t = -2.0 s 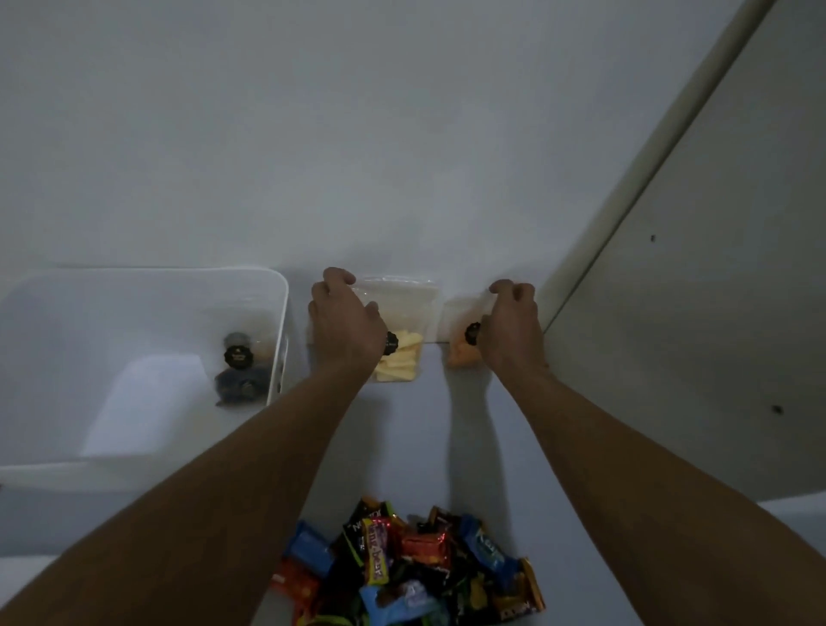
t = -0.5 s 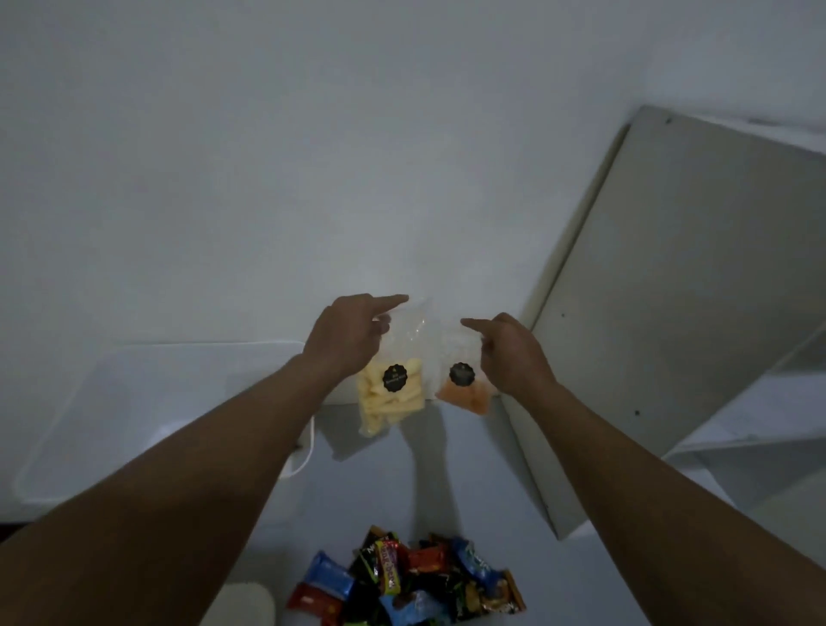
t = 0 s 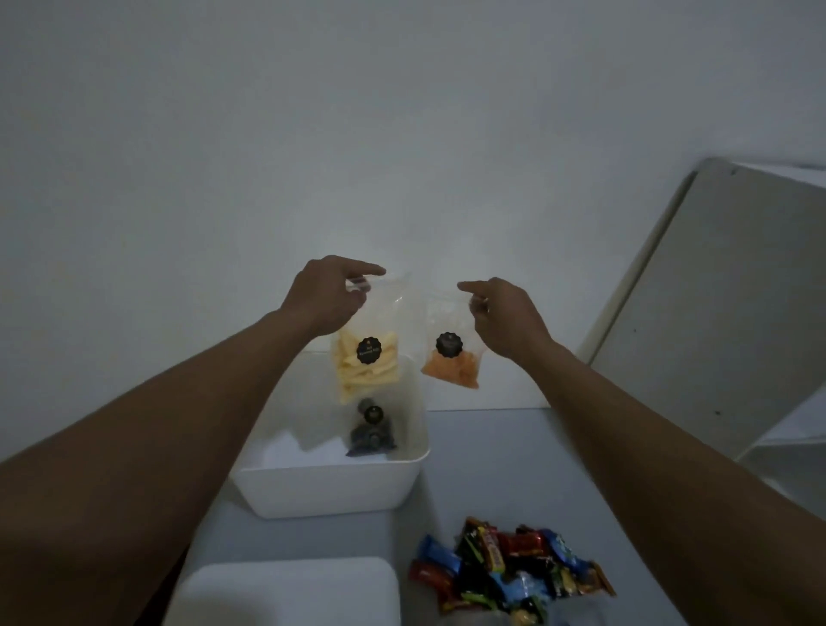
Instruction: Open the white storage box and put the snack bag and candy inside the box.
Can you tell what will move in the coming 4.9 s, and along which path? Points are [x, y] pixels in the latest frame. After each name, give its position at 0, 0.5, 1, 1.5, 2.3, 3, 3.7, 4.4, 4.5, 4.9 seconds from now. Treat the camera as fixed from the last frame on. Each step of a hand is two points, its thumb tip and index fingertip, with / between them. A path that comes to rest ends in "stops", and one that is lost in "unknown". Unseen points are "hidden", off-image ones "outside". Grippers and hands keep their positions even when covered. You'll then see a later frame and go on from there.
clear bag of yellow snacks: [369, 341] [299, 370] [309, 412] [368, 435] [375, 443] [376, 435] stops
clear bag of orange snacks: [450, 342] [368, 420] [369, 438] hidden hidden hidden hidden hidden hidden hidden
left hand: [359, 293]/[384, 272] [301, 326]/[316, 309] [317, 371]/[332, 357] [368, 406]/[378, 388] [375, 405]/[373, 403] [387, 438]/[377, 420] outside outside outside outside
right hand: [485, 304]/[461, 285] [386, 385]/[374, 385] [395, 395]/[389, 379] [405, 393]/[416, 376] [402, 397]/[418, 381] [447, 446]/[459, 424] outside outside outside outside

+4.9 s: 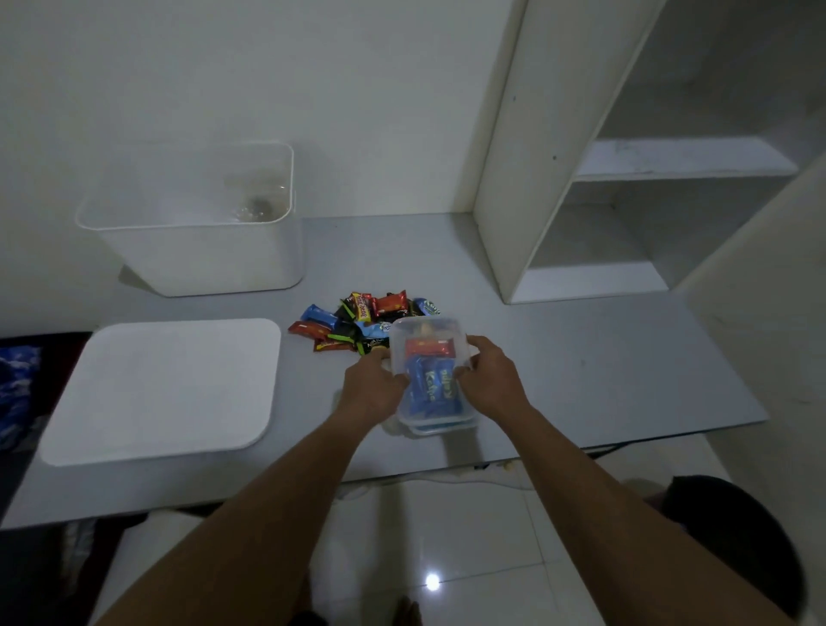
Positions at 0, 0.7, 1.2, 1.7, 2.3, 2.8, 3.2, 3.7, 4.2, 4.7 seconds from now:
clear tub of red and blue packets: [430, 370] [426, 364] [327, 265] [163, 124] [156, 158] [176, 204] [186, 225] stops
clear tub of light blue packets: [436, 421] [426, 410] [342, 319] [212, 202] [203, 227] [215, 267] [222, 289] hidden hidden hidden
left hand: [408, 375]/[396, 356] [405, 356]/[402, 323] [279, 255]/[270, 213] [70, 97]/[81, 84] [97, 137]/[107, 128] [133, 171]/[122, 155] [163, 200]/[162, 195] [167, 172]/[159, 168] [276, 193]/[266, 182] [378, 312]/[361, 284]
right hand: [460, 367]/[464, 340] [450, 360]/[465, 316] [349, 260]/[371, 207] [169, 109]/[187, 60] [150, 144]/[180, 116] [175, 193]/[200, 168] [189, 221]/[199, 199] [188, 166]/[209, 165] [315, 188]/[337, 182] [392, 309]/[397, 270]

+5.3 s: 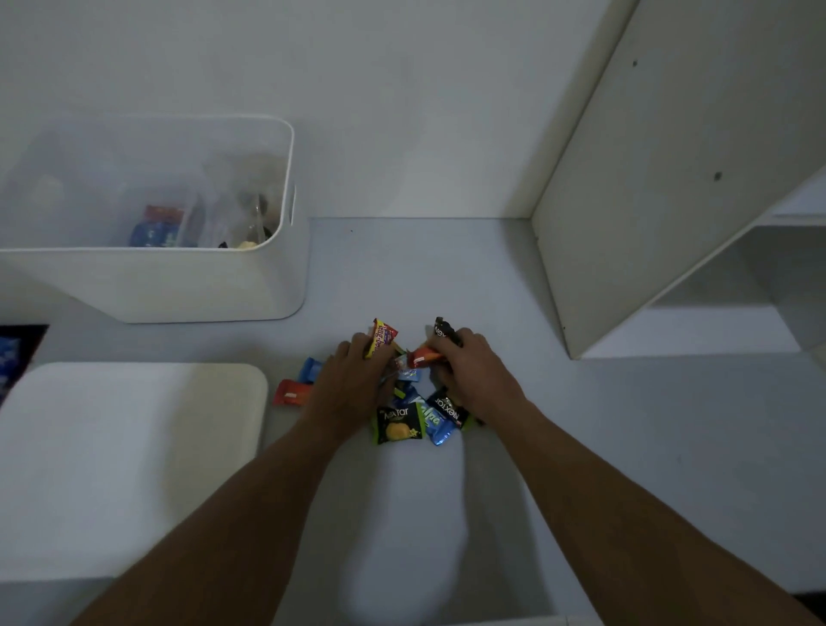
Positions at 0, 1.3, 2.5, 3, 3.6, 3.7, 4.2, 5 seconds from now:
candy handful with pink-yellow and light blue wrappers: [385, 351] [80, 133] hidden hidden hidden hidden hidden hidden
candy handful with red and black wrappers: [436, 348] [202, 228] [206, 235] [206, 235] [206, 235] [206, 235] [206, 235] hidden
candy handful with blue, red and yellow wrappers: [301, 385] [301, 385] [301, 385] [338, 383] [343, 351] [321, 322] [108, 128] [199, 201]
candy handful with brown and orange wrappers: [479, 398] [479, 398] [479, 398] [396, 337] [384, 317] [379, 285] [165, 116] [231, 240]
left hand: [390, 377]/[385, 360] [107, 157]/[94, 138] [307, 359]/[298, 326] [362, 398]/[344, 366] [347, 356]/[332, 346] [326, 323]/[310, 312] [57, 83]/[57, 101] [191, 176]/[183, 160]
right hand: [440, 367]/[429, 345] [191, 221]/[179, 208] [360, 313]/[384, 279] [374, 357]/[376, 320] [394, 314]/[403, 312] [388, 283]/[398, 284] [195, 118]/[201, 122] [245, 191]/[279, 176]

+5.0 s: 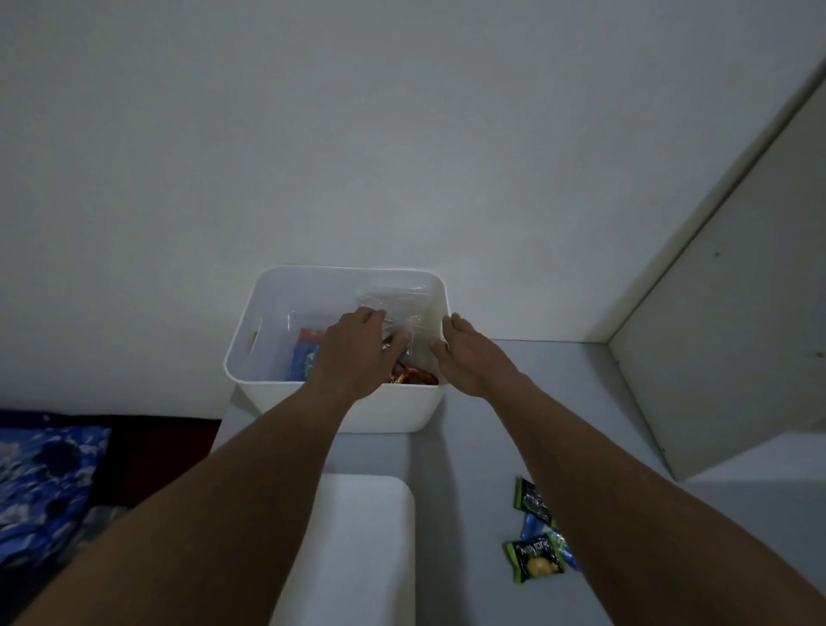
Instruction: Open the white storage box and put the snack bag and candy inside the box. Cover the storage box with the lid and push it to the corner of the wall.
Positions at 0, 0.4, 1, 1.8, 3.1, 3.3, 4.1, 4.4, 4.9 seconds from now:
candy handful with blue, red and yellow wrappers: [373, 336] [384, 353] [384, 353] [384, 353] hidden hidden hidden hidden hidden
candy handful with green-black and blue wrappers: [536, 545] [536, 545] [543, 533] [531, 529] [385, 360] stops
candy handful with black, green and yellow wrappers: [611, 545] [611, 545] [597, 537] [595, 516] [423, 372] [423, 372] hidden hidden hidden
white storage box lid: [333, 559] [333, 559] [333, 559] [333, 559] [333, 559] [333, 559] [283, 594] [278, 599] [240, 594]
left hand: [404, 330]/[383, 312] [481, 430]/[461, 410] [558, 570]/[544, 496] [522, 545]/[517, 536] [399, 328]/[383, 303] [388, 335]/[370, 314] [222, 592]/[195, 542] [212, 602]/[165, 568] [127, 553]/[123, 566]
right hand: [434, 339]/[446, 322] [510, 410]/[519, 380] [570, 541]/[563, 499] [590, 510]/[589, 506] [429, 323]/[450, 331] [444, 342]/[444, 343] [383, 584]/[413, 533] [376, 595]/[411, 557] [393, 564]/[416, 526]

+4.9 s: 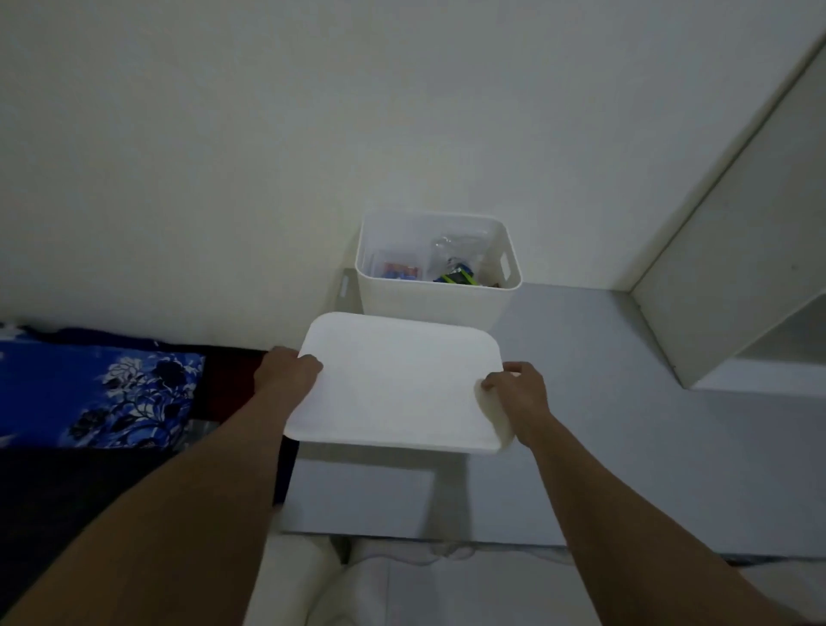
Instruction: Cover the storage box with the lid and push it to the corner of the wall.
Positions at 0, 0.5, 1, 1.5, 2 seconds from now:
white storage box lid: [399, 382] [432, 273] [444, 240] stops
left hand: [317, 366]/[312, 375] [327, 261]/[325, 269] [367, 235]/[371, 243] [375, 232]/[352, 224] [418, 238]/[403, 219]
right hand: [488, 382]/[499, 368] [532, 290]/[529, 282] [514, 255]/[512, 251] [511, 249]/[511, 250] [478, 244]/[498, 230]

